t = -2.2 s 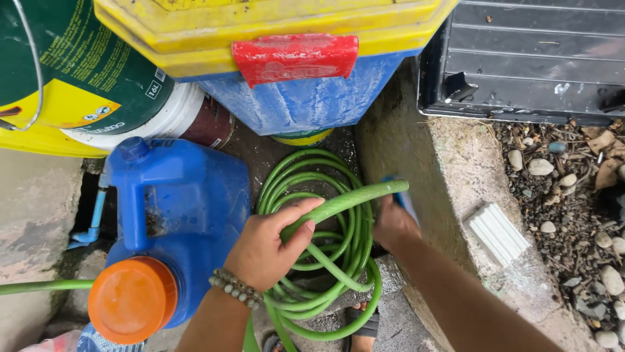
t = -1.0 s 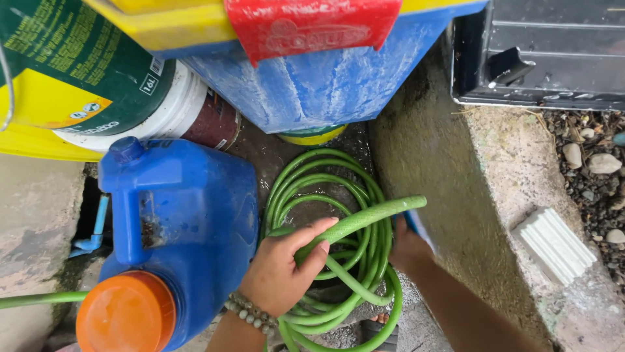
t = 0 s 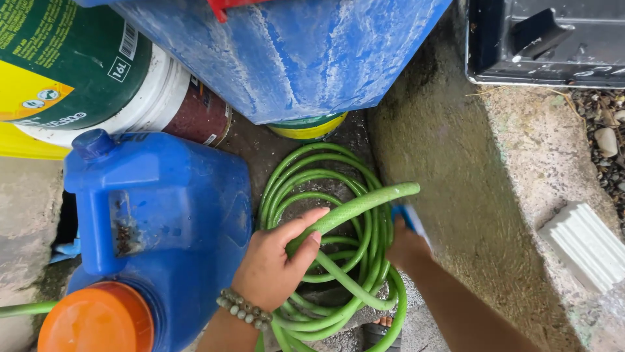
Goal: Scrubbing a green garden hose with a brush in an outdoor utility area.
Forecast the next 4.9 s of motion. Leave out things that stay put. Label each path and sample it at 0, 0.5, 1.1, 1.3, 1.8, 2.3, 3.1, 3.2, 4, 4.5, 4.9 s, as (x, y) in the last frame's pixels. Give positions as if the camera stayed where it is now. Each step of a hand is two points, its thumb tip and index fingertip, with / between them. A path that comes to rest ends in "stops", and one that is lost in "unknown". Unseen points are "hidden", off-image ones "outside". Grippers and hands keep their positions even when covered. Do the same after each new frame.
green garden hose: (330, 223) (324, 217) (329, 214) (330, 212) (345, 195) (369, 192) (380, 215) (381, 220) (393, 268) (389, 274) (381, 270)
blue scrub brush: (410, 223) (398, 185) (401, 188) (419, 244) (420, 156) (432, 127) (454, 190) (458, 218) (477, 224) (475, 244) (477, 246)
left hand: (319, 236)/(325, 209) (315, 231)/(321, 205) (319, 230)/(324, 200) (321, 228)/(325, 202) (335, 214)/(336, 184) (358, 212)/(360, 175) (368, 238)/(372, 200) (367, 243)/(372, 205) (374, 292)/(385, 247) (370, 298)/(378, 252) (366, 296)/(371, 250)
right hand: (392, 249)/(401, 221) (381, 185)/(390, 188) (387, 206)/(389, 185) (405, 255)/(405, 238) (400, 164)/(403, 155) (409, 141)/(417, 123) (430, 202)/(433, 176) (440, 237)/(441, 204) (460, 248)/(450, 210) (473, 272)/(458, 226) (465, 269)/(459, 230)

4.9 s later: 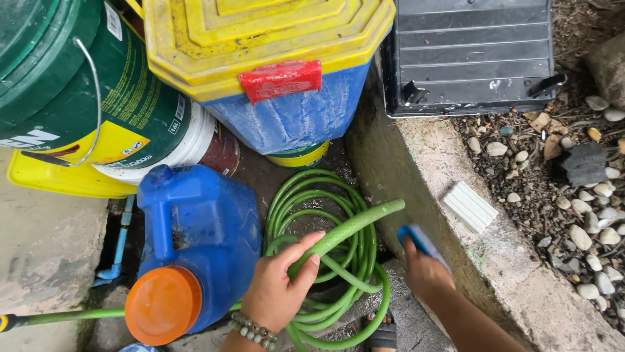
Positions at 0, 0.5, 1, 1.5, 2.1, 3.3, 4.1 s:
green garden hose: (326, 242) (330, 240) (329, 226) (324, 221) (312, 215) (340, 285) (350, 321)
blue scrub brush: (422, 245) (405, 216) (394, 187) (387, 186) (391, 188) (420, 244) (415, 243)
left hand: (317, 258)/(320, 232) (321, 255)/(323, 230) (321, 241)/(323, 217) (314, 236)/(317, 210) (301, 230)/(304, 206) (334, 307)/(334, 270) outside/(382, 318)
right hand: (414, 263)/(409, 235) (397, 235)/(395, 216) (382, 201)/(384, 184) (381, 205)/(386, 193) (382, 196)/(383, 194) (420, 268)/(408, 244) (417, 273)/(409, 247)

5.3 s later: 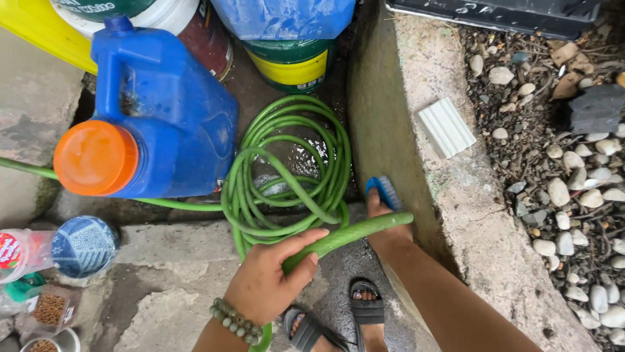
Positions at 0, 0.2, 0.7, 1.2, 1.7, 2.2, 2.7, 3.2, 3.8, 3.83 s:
green garden hose: (303, 225) (299, 225) (298, 222) (294, 215) (291, 216) (304, 216) (297, 220) (300, 223) (289, 220) (290, 219)
blue scrub brush: (386, 196) (392, 203) (383, 193) (384, 190) (403, 202) (402, 222) (397, 210) (395, 213) (386, 214) (390, 218)
left hand: (313, 261)/(324, 232) (310, 261)/(319, 231) (305, 255)/(314, 225) (302, 249)/(309, 221) (309, 250)/(319, 221) (320, 250)/(329, 223) (314, 256)/(323, 230) (327, 259)/(337, 233) (303, 257)/(311, 233) (305, 258)/(313, 234)
right hand: (371, 207)/(379, 187) (373, 220)/(384, 202) (370, 206)/(383, 197) (371, 194)/(381, 196) (390, 234)/(392, 197) (388, 246)/(387, 208) (382, 226)/(394, 211) (383, 237)/(385, 201) (374, 232)/(375, 207) (377, 235)/(378, 209)

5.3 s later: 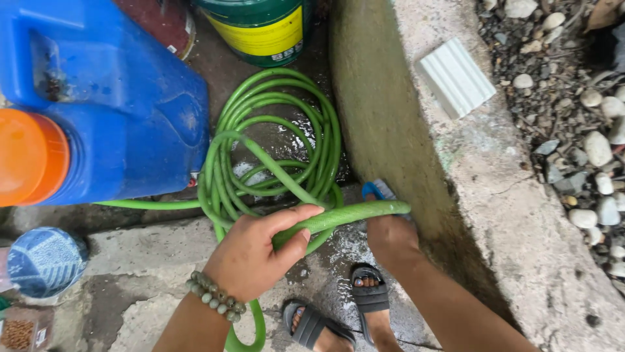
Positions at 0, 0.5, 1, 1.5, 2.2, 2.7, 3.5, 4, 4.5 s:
green garden hose: (293, 200) (288, 207) (277, 201) (274, 202) (246, 137) (261, 116) (259, 139) (236, 144) (238, 161)
blue scrub brush: (383, 198) (394, 201) (391, 185) (378, 140) (400, 103) (444, 59) (416, 123) (393, 57) (393, 70)
left hand: (305, 237)/(317, 210) (310, 245)/(322, 215) (291, 237)/(298, 208) (278, 223)/(282, 183) (243, 165)/(245, 102) (268, 137)/(265, 71) (266, 164)/(260, 99) (261, 161)/(255, 95) (264, 176)/(262, 107)
right hand: (375, 220)/(372, 200) (382, 223)/(379, 197) (379, 200)/(382, 207) (366, 171)/(369, 135) (388, 136)/(402, 109) (435, 54)/(449, 38) (409, 119)/(410, 102) (385, 54)/(388, 36) (382, 57)/(388, 47)

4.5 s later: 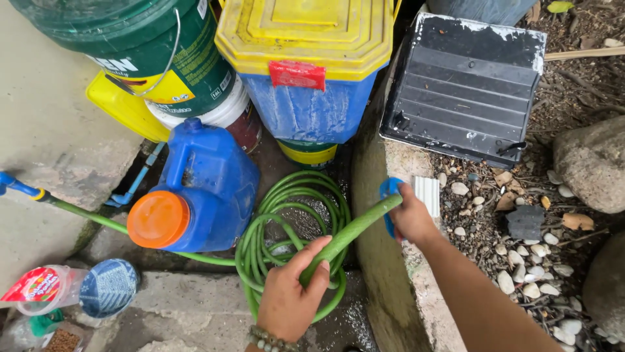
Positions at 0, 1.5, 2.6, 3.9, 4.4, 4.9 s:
green garden hose: (314, 257) (322, 220) (347, 231) (354, 233) (357, 229) (345, 219)
blue scrub brush: (393, 205) (404, 253) (418, 229) (433, 259) (422, 221) (406, 221)
left hand: (325, 266)/(327, 235) (313, 236)/(317, 209) (353, 241)/(360, 216) (353, 244)/(359, 218) (349, 243)/(356, 218) (338, 233)/(342, 210)
right hand: (386, 199)/(391, 191) (400, 261)/(405, 241) (416, 227)/(413, 214) (431, 254)/(428, 237) (424, 220)/(422, 208) (403, 215)/(403, 206)

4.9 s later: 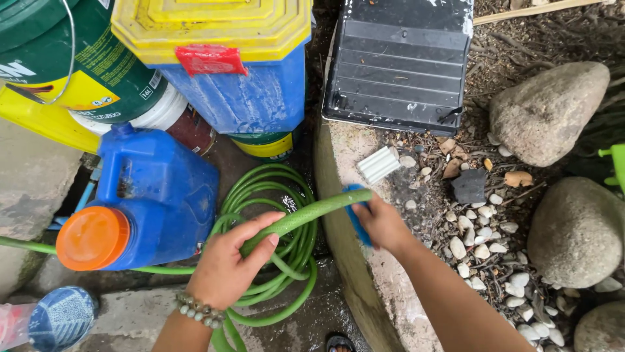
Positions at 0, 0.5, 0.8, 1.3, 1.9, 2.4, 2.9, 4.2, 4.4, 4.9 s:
green garden hose: (283, 225) (271, 223) (251, 224) (233, 233) (208, 235) (210, 231) (213, 222) (221, 228) (224, 219) (235, 199)
blue scrub brush: (359, 213) (355, 186) (359, 233) (334, 188) (331, 176) (334, 208) (342, 241) (345, 253) (343, 249) (333, 186)
left hand: (276, 241)/(279, 215) (262, 240)/(264, 216) (242, 240)/(242, 216) (226, 249)/(228, 226) (202, 250)/(202, 228) (205, 244)/(210, 222) (209, 232)/(212, 211) (218, 239)/(223, 218) (219, 229)/(225, 209) (229, 209)/(231, 192)
right hand: (354, 208)/(355, 198) (352, 177)/(354, 167) (353, 229)/(358, 212) (325, 208)/(329, 179) (321, 191)/(326, 173) (325, 220)/(330, 204) (330, 229)/(339, 246) (340, 258)/(346, 259) (337, 263)/(341, 241) (321, 197)/(323, 204)

